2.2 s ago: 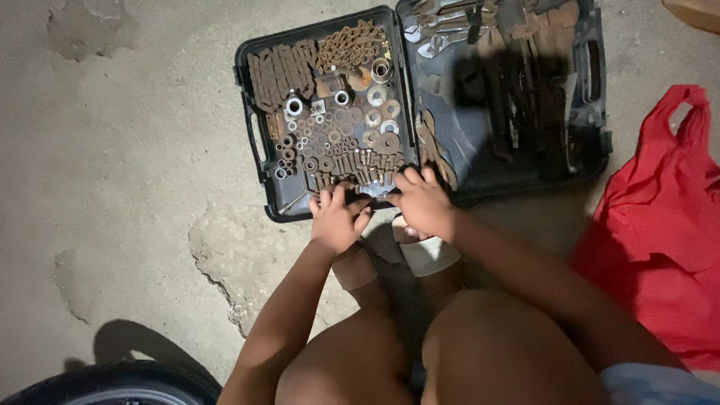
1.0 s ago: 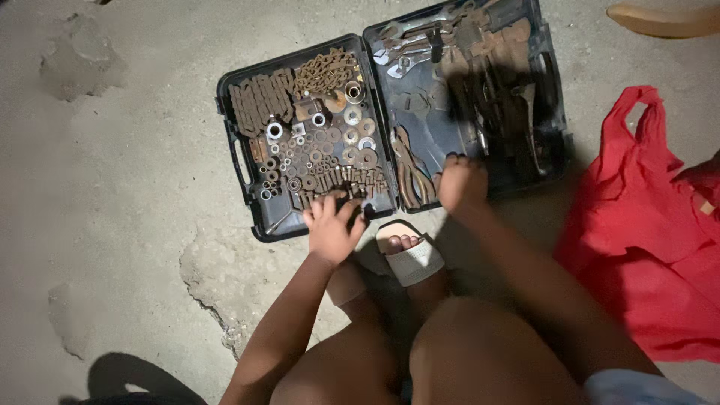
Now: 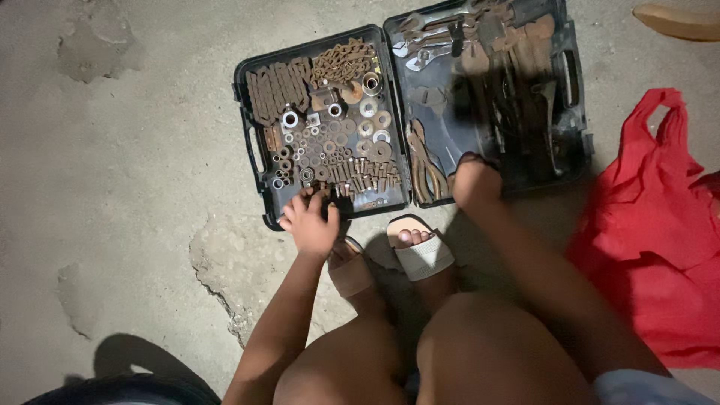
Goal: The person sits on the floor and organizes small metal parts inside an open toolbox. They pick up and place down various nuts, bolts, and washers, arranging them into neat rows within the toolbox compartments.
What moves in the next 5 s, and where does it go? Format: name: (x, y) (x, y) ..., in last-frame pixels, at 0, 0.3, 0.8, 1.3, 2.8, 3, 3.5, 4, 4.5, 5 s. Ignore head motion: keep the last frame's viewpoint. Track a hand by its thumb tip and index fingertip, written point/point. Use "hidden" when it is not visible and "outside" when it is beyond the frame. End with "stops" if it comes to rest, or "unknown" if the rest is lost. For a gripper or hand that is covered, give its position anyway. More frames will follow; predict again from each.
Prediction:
small rusty bolt: (326, 192) (334, 191) (346, 196) (348, 196) (345, 182) (345, 184) (344, 184) (341, 184) (339, 187) (342, 192)
left hand: (334, 208)/(325, 193) (344, 207)/(336, 193) (352, 199)/(352, 197) (356, 203)/(354, 201) (347, 198)/(346, 184) (348, 199)/(347, 184) (346, 199)/(345, 185) (343, 199)/(342, 185) (341, 199)/(340, 187) (347, 207)/(342, 192)
right hand: (453, 178)/(468, 172) (447, 183)/(457, 174) (385, 204)/(383, 198) (393, 190)/(392, 183) (409, 98)/(412, 96) (410, 101)/(411, 95) (422, 119)/(410, 111) (419, 118)/(410, 103) (400, 159)/(402, 153) (373, 193)/(370, 185)

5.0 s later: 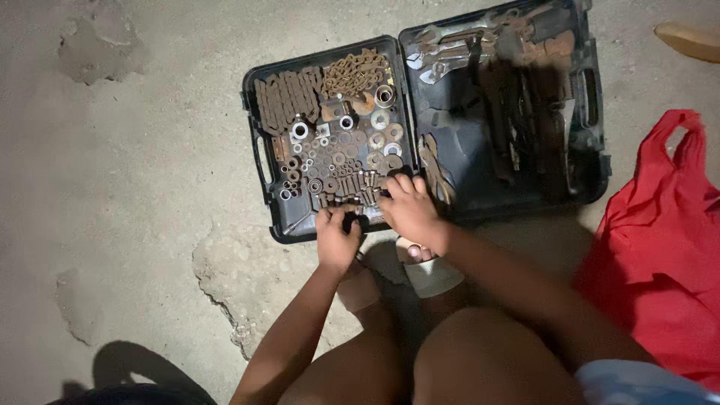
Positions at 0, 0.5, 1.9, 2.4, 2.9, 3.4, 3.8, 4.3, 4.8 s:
small rusty bolt: (351, 208) (352, 209) (366, 203) hidden hidden hidden hidden hidden hidden
left hand: (355, 224)/(351, 208) (358, 227)/(358, 213) (372, 222)/(372, 203) (385, 205)/(381, 182) (397, 205)/(389, 183) stops
right hand: (383, 211)/(380, 203) (380, 218)/(380, 212) (435, 136)/(441, 109) (448, 127)/(471, 109) (442, 125)/(467, 109) (447, 124)/(470, 109) (485, 132)/(499, 116) (447, 130)/(453, 106) (446, 128)/(452, 109)

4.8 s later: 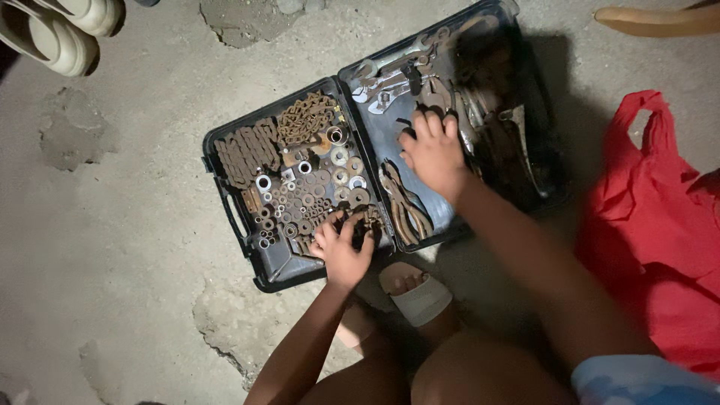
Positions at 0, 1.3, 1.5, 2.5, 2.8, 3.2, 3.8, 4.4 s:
left hand: (370, 237)/(359, 216) (355, 288)/(316, 250) (337, 289)/(290, 256) (330, 250)/(291, 217) (330, 247)/(288, 214) (328, 243)/(285, 213) (322, 245)/(265, 223) (316, 247)/(257, 223)
right hand: (404, 157)/(405, 138) (367, 284)/(371, 241) (343, 283)/(341, 239) (345, 243)/(344, 199) (339, 241)/(335, 198) (340, 239)/(331, 199) (340, 239)/(324, 202) (337, 243)/(320, 206)

